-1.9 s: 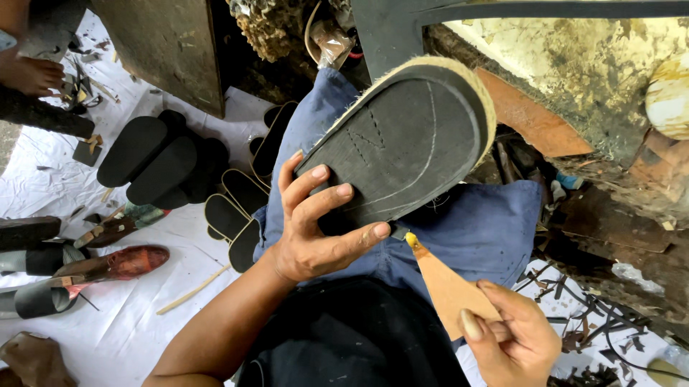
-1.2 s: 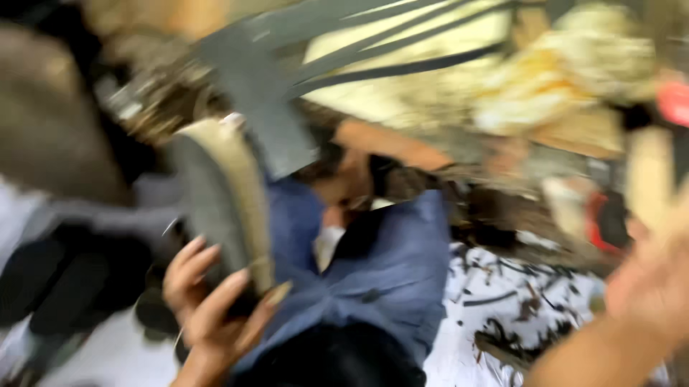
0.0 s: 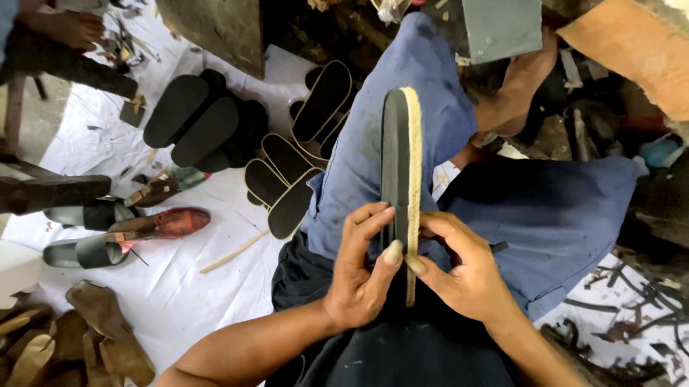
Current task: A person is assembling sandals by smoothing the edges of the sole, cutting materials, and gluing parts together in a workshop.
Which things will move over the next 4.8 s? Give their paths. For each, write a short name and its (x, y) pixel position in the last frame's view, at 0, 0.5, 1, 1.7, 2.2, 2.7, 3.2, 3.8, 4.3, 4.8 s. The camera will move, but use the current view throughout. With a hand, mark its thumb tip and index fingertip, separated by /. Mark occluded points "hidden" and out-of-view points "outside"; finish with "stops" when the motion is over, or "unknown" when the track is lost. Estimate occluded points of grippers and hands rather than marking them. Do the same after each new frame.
black sandal sole with braided jute trim: (402, 193) (404, 186) (402, 178) (398, 176) stops
left hand: (393, 251)/(390, 213) (397, 245)/(402, 236) (391, 246)/(392, 237) (384, 229)/(384, 216) (379, 229)/(378, 215) (375, 226)/(377, 214) (376, 226)/(379, 214) (379, 219)/(379, 211) (374, 214)/(376, 215) (375, 221)/(377, 206)
right hand: (411, 258)/(409, 222) (413, 260)/(416, 230) (410, 260)/(416, 237) (404, 253)/(411, 223) (400, 252)/(408, 224) (399, 255)/(406, 228) stops

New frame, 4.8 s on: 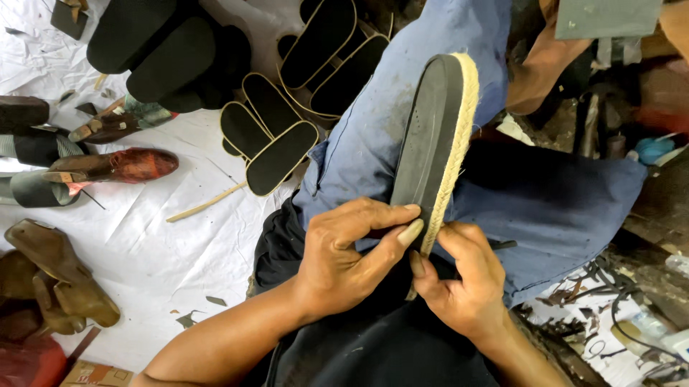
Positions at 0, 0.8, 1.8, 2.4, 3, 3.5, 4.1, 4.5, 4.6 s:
black sandal sole with braided jute trim: (433, 169) (432, 165) (462, 177) (448, 176) (451, 169) (451, 168) (447, 172) (449, 176) (451, 179)
left hand: (410, 228)/(415, 210) (409, 229)/(404, 183) (443, 282)/(428, 214) (431, 251)/(431, 235) (433, 239)/(434, 236) (429, 238)/(432, 234) (430, 239)/(431, 236) (435, 241)/(435, 238) (434, 242)/(434, 242)
right hand: (419, 255)/(432, 230) (391, 279)/(434, 227) (506, 213)/(515, 179) (463, 248)/(456, 237) (453, 246)/(458, 234) (448, 244)/(455, 235) (450, 239)/(456, 237) (457, 234)/(463, 240) (466, 243)/(465, 241)

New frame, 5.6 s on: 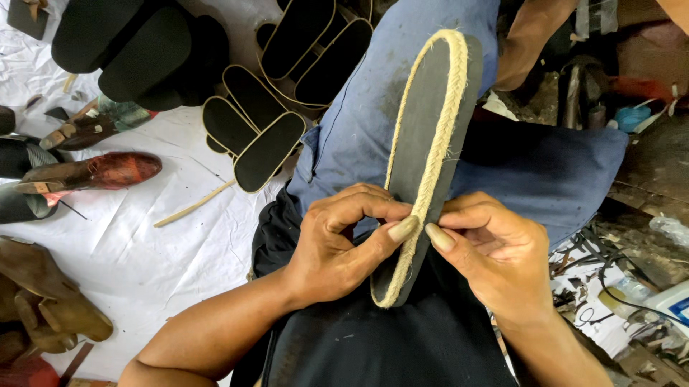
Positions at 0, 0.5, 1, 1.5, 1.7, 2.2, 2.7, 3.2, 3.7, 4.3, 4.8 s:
black sandal sole with braided jute trim: (426, 167) (424, 167) (424, 176) (423, 168) (427, 165) (503, 121) (500, 106) (520, 147) (625, 181) outside outside
left hand: (406, 225)/(411, 217) (408, 223)/(410, 216) (404, 229)/(415, 195) (390, 230)/(403, 190) (391, 235)/(410, 190) (448, 212)/(479, 161) (458, 206)/(481, 158) (499, 259)/(509, 123) (511, 269)/(566, 199) (581, 231)/(582, 188) (658, 255)/(663, 206)
right hand: (434, 235)/(441, 224) (429, 232)/(440, 223) (440, 218)/(448, 205) (442, 215)/(436, 208) (444, 219)/(442, 212) (504, 211)/(500, 214) (495, 196)/(499, 205) (640, 161)/(594, 135) (651, 178)/(604, 121) outside outside

